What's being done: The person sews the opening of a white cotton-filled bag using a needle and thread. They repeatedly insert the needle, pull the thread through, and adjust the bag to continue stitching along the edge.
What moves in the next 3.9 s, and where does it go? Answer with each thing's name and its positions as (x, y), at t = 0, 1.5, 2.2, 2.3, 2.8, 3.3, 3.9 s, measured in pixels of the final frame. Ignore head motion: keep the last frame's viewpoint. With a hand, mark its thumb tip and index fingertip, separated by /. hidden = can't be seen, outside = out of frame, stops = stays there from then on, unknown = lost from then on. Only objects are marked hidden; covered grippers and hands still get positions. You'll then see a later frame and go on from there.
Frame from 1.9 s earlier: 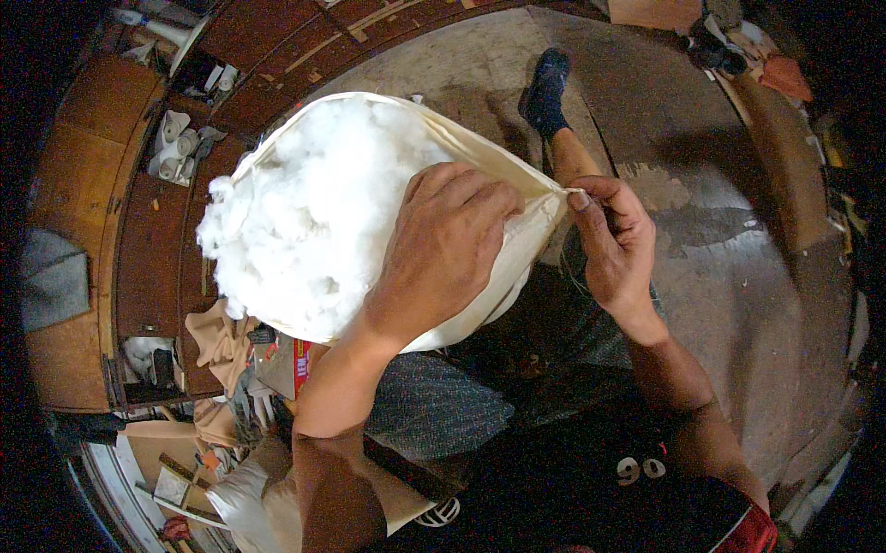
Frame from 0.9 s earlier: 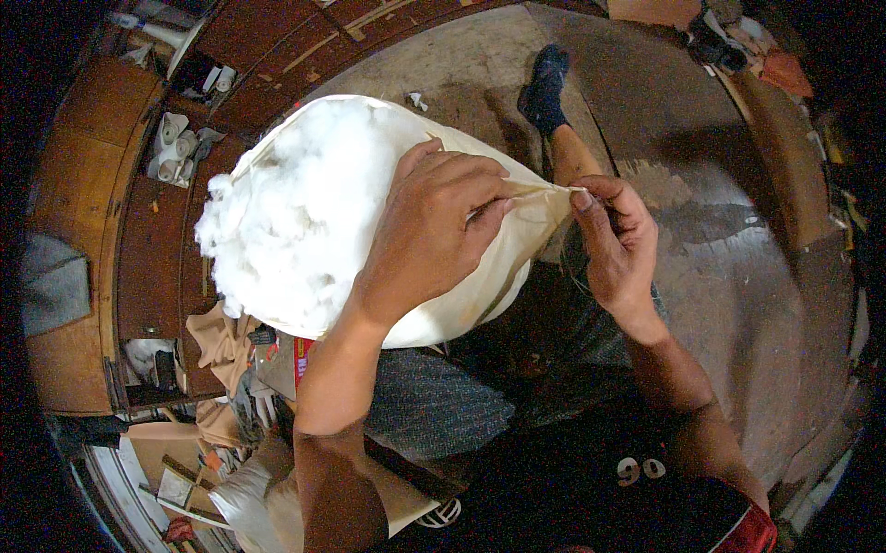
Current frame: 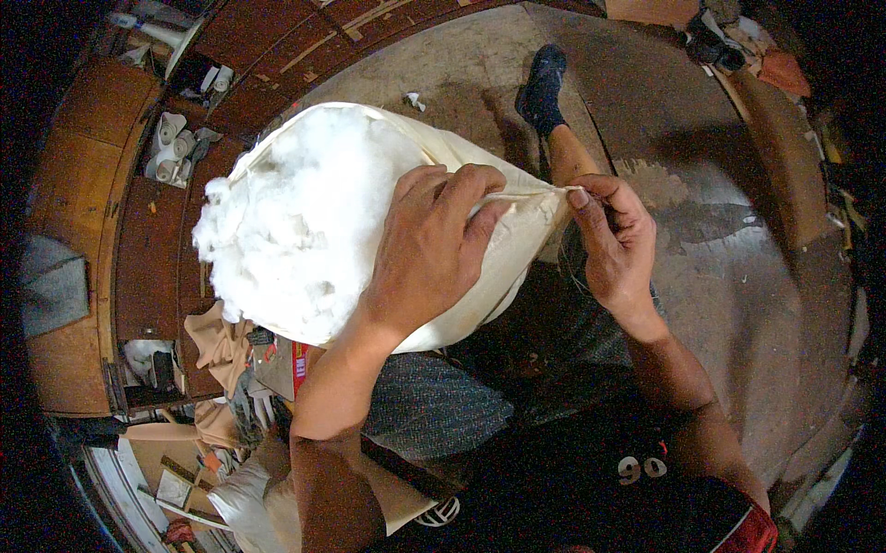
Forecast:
sewing needle with white thread: (569, 263) (571, 268) (569, 266) (569, 266) (571, 267) (591, 196) (608, 208)
left hand: (500, 208)/(497, 186) (512, 233)/(505, 215) (511, 227)/(498, 210) (511, 226)/(499, 208) (509, 217)/(498, 207) (503, 215)/(498, 208) (498, 221)/(497, 210)
right hand: (575, 197)/(568, 187) (574, 197)/(567, 194) (570, 198)/(567, 191) (570, 200)/(566, 193) (570, 198)/(565, 190) (588, 202)/(581, 182) (605, 206)/(593, 172)

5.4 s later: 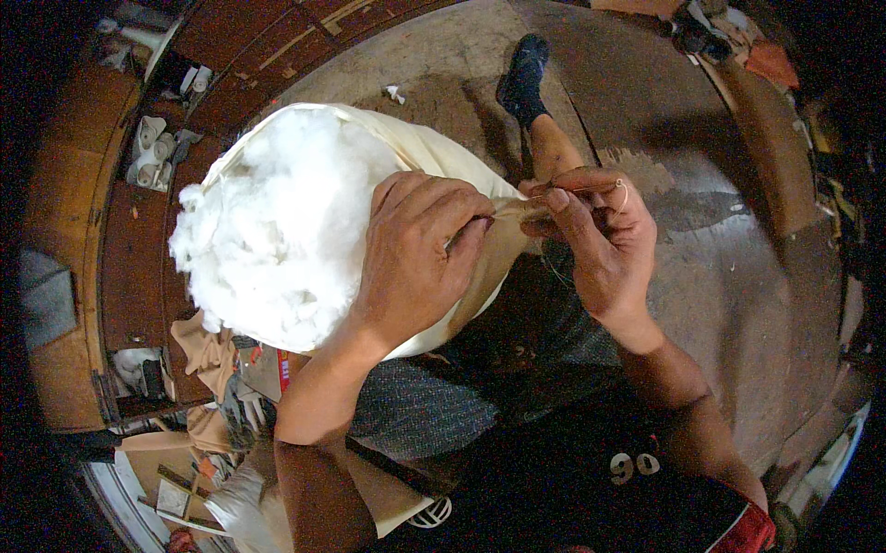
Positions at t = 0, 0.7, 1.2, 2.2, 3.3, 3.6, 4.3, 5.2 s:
sewing needle with white thread: (541, 191) (531, 199) (521, 208) (517, 213) (519, 212) (545, 196) (496, 223) (521, 281)
right hand: (556, 193)/(552, 182) (553, 191)/(539, 197) (540, 198)/(528, 204) (537, 200)/(524, 205) (549, 196)/(545, 153) (575, 222)/(575, 186) (497, 236)/(492, 241) (535, 343)/(514, 321)

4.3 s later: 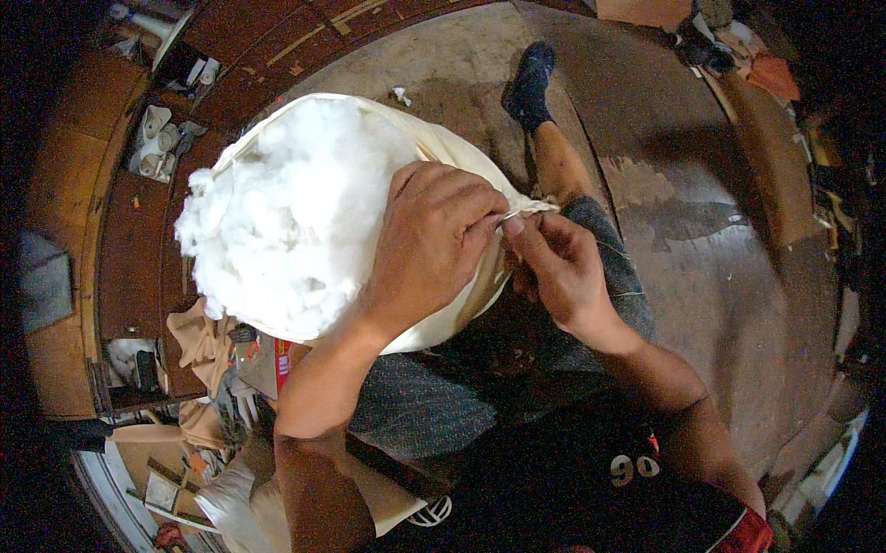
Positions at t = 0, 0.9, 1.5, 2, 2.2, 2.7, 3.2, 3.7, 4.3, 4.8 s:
sewing needle with white thread: (507, 218) (533, 273) (560, 239) (572, 255) (593, 267) (609, 263) (617, 278) (526, 216) (505, 306) (558, 245)
left hand: (494, 217)/(492, 209) (504, 228)/(503, 218) (489, 210)/(492, 197) (490, 204)/(488, 196) (476, 178)/(471, 175) (460, 153)/(452, 150) (464, 154)/(457, 151) (479, 175)/(472, 168) stops
right hand: (509, 231)/(502, 237) (545, 335)/(527, 311) (560, 211)/(554, 182) (613, 284)/(602, 260) (659, 311)/(657, 282) (697, 391)/(700, 381) (720, 412)/(729, 403) (539, 213)/(540, 199) (525, 364)/(518, 353) (540, 185)/(539, 161)

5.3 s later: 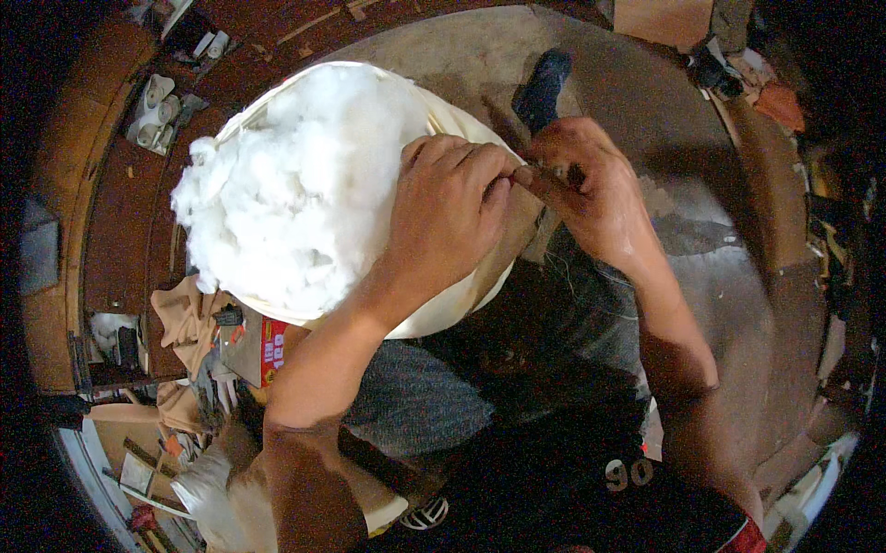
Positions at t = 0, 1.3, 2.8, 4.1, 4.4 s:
white cotton-filled fabric bag: (356, 199) (361, 200) (357, 201) (358, 201) (380, 206)
sewing needle with white thread: (550, 253) (510, 180) (509, 150) (484, 344) (488, 381)
left hand: (503, 182)/(500, 173) (511, 185)/(510, 175) (473, 137)/(478, 143) (489, 143)/(489, 115) (511, 140)/(498, 128)
right hand: (538, 171)/(546, 153) (522, 185)/(531, 168) (535, 175)/(539, 162) (506, 429)/(476, 401) (509, 457)/(482, 443)

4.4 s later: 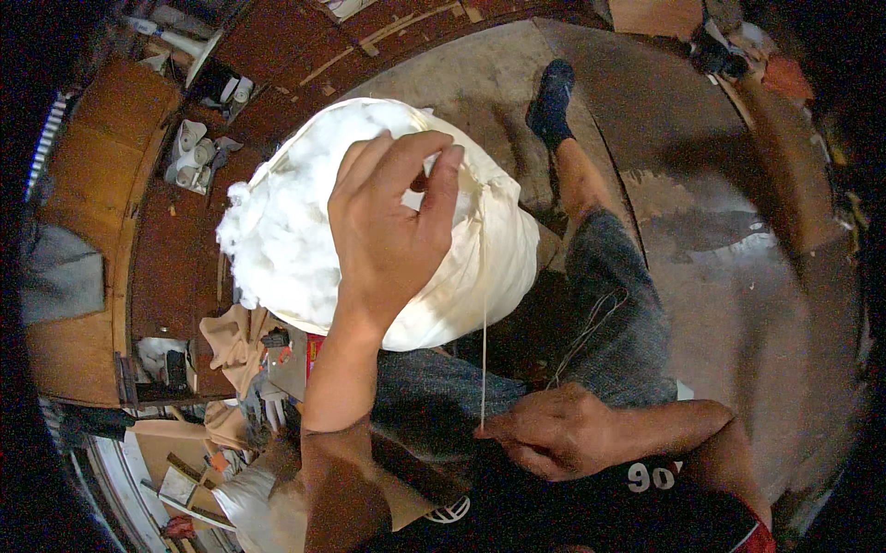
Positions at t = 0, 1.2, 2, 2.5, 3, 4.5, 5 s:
white cotton-filled fabric bag: (374, 225) (382, 230) (393, 228) (531, 266) (536, 272) stops
sewing needle with white thread: (485, 371) (465, 382) (608, 239) (665, 166) (653, 296) hidden hidden
left hand: (472, 159)/(463, 150) (539, 151)/(525, 129) (285, 331)/(272, 315) (400, 408)/(403, 379) (433, 306)/(413, 262) (524, 191)/(526, 175) (540, 244)/(540, 237)
right hand: (507, 444)/(476, 426) (481, 445)/(465, 421) (508, 80)/(498, 66) (674, 171)/(666, 175) (654, 311)/(651, 323) (576, 242)/(578, 207) (572, 238)/(565, 214)

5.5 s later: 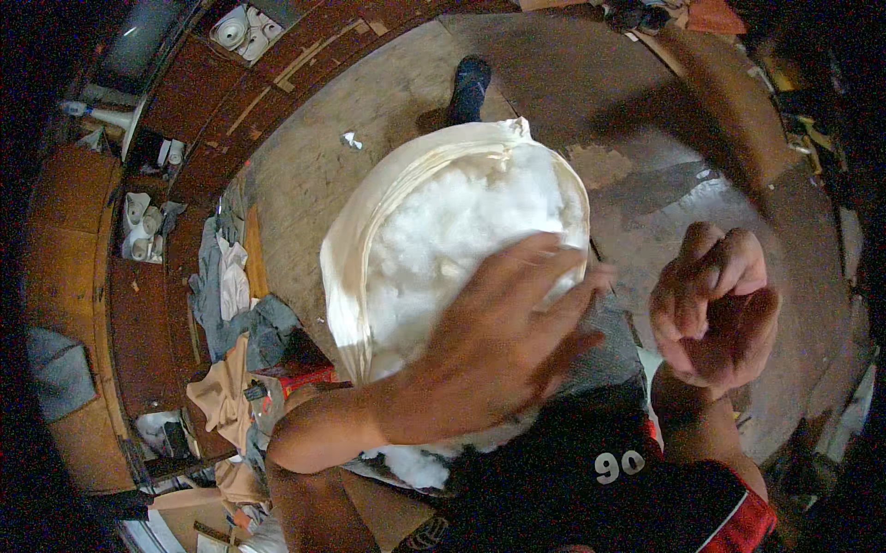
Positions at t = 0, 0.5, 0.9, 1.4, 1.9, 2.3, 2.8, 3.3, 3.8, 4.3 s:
white cotton-filled fabric bag: (446, 276) (446, 276) (446, 276) (427, 290) (338, 276) (342, 302) (294, 346) (308, 290) (312, 285) (313, 293)
sewing needle with white thread: (678, 293) (598, 266) (689, 248) (551, 292) (405, 328) (424, 305) (455, 269) (494, 224) (521, 190) (513, 222)
left hand: (573, 325)/(587, 288) (575, 292)/(569, 295) (417, 255)/(391, 201) (308, 282)/(310, 255) (240, 197)/(241, 187) (230, 242)/(220, 216) (462, 310)/(450, 266) (420, 308)/(393, 264) (421, 292)/(409, 261) (399, 280)/(390, 266)
right hand: (764, 292)/(701, 287) (620, 292)/(609, 246) (716, 201)/(703, 193) (523, 274)/(515, 266) (375, 323)/(383, 319) (509, 364)/(514, 346) (466, 156)/(447, 125) (460, 244)/(444, 219) (483, 205)/(477, 190) (476, 198)/(475, 187)

